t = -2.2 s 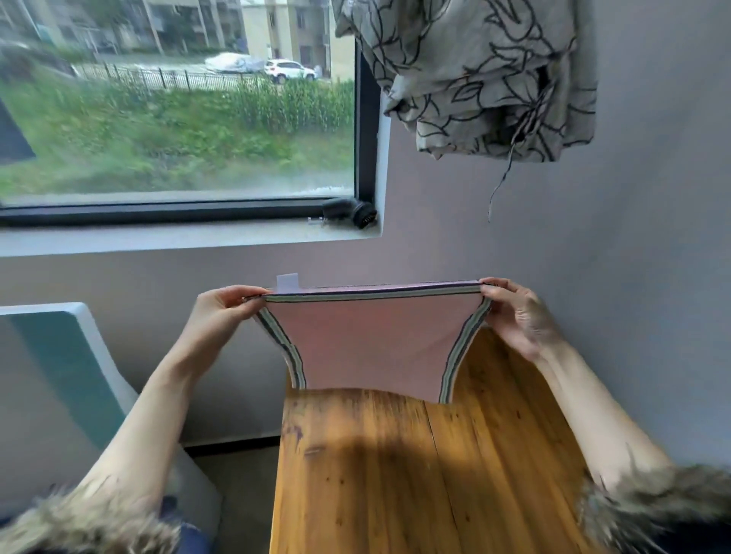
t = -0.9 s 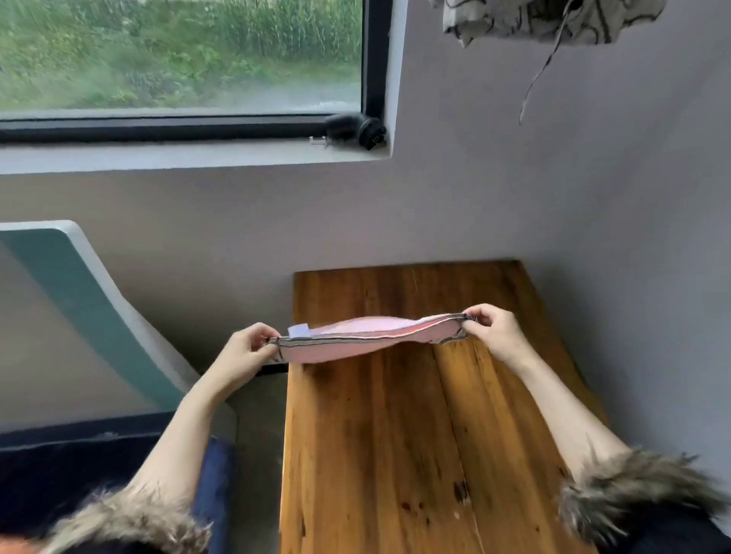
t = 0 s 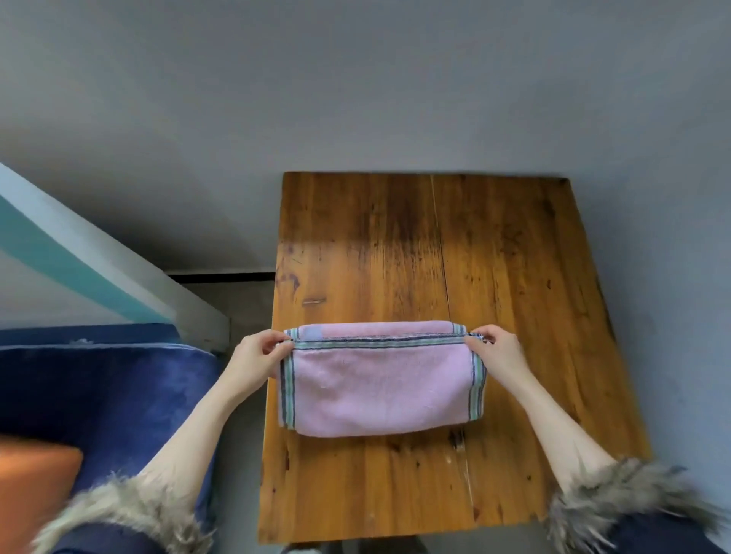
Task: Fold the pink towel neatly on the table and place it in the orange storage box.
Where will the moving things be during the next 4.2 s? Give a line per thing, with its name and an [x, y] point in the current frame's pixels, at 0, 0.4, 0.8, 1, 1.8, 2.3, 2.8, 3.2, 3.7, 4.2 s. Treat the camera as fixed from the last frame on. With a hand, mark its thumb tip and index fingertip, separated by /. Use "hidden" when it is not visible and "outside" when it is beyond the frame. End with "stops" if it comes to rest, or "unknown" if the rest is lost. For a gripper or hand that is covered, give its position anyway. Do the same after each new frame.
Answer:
pink towel with striped border: [382, 382] [380, 373] [377, 372] [379, 371] [376, 370] [376, 370] [377, 368] [352, 337] [366, 337] [398, 339]
left hand: [292, 341]/[296, 341] [299, 319]/[300, 320] [299, 317]/[296, 319] [289, 328]/[284, 315] [318, 353]/[308, 326] [290, 362]/[276, 349] [289, 354]/[285, 361] [270, 311]/[266, 310] [344, 303]/[342, 294] [431, 335]/[426, 319]
right hand: [465, 334]/[465, 333] [454, 318]/[455, 319] [451, 320]/[452, 322] [460, 321]/[467, 313] [421, 352]/[437, 322] [367, 376]/[377, 342] [365, 369]/[377, 337] [348, 334]/[358, 306] [400, 343]/[396, 322] [462, 373]/[450, 366]

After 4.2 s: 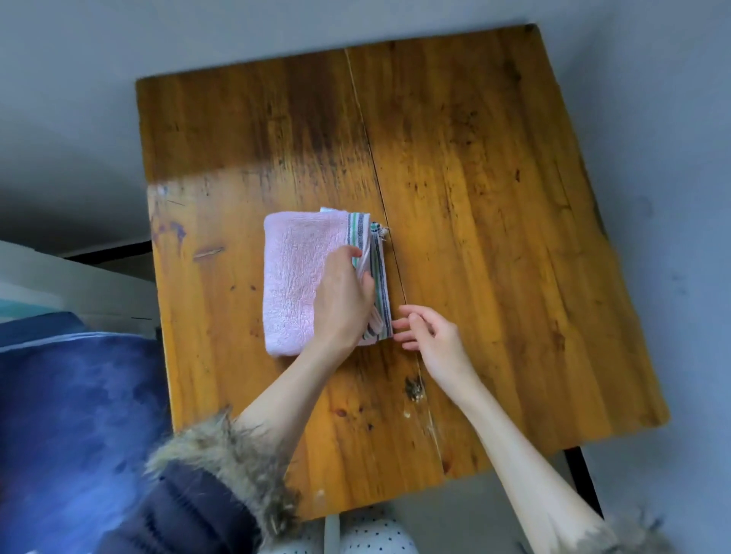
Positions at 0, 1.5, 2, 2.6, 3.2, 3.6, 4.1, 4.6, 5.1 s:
pink towel with striped border: [320, 283] [331, 280] [331, 280] [331, 317] [318, 326] [320, 331] [313, 366] [153, 434] outside
left hand: [362, 269]/[355, 250] [323, 257]/[312, 221] [319, 257]/[310, 224] [282, 314]/[265, 306] [270, 310]/[241, 314] [281, 332]/[267, 331] [269, 378]/[247, 365] [48, 490]/[47, 465] outside
right hand: [411, 311]/[396, 305] [343, 268]/[350, 230] [349, 285]/[351, 250] [376, 296]/[405, 262] [368, 303]/[378, 307] [355, 317]/[363, 313] [341, 340]/[343, 334] [170, 397]/[177, 399] outside

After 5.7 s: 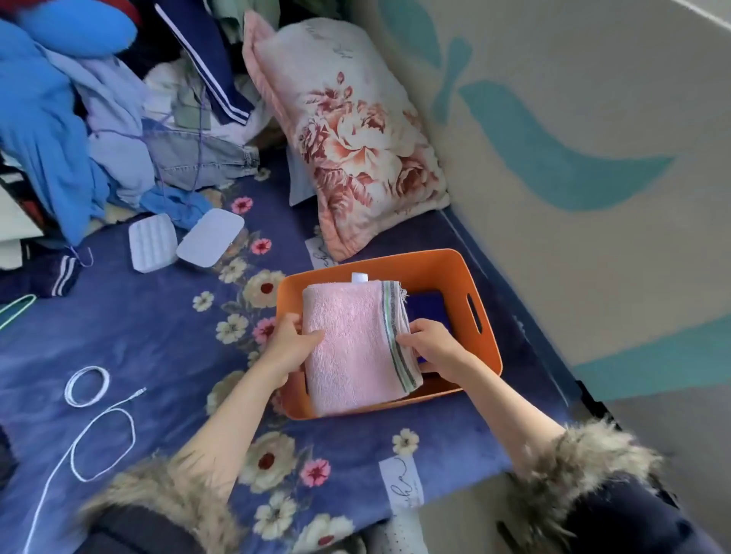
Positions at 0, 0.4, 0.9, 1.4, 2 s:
left hand: [324, 328]/[309, 318] [315, 334]/[305, 330] [311, 341]/[302, 304] [331, 375]/[329, 311] [337, 374]/[332, 313]
right hand: [396, 337]/[397, 339] [374, 339]/[375, 341] [370, 338]/[373, 344] [356, 357]/[347, 314] [356, 362]/[346, 314]

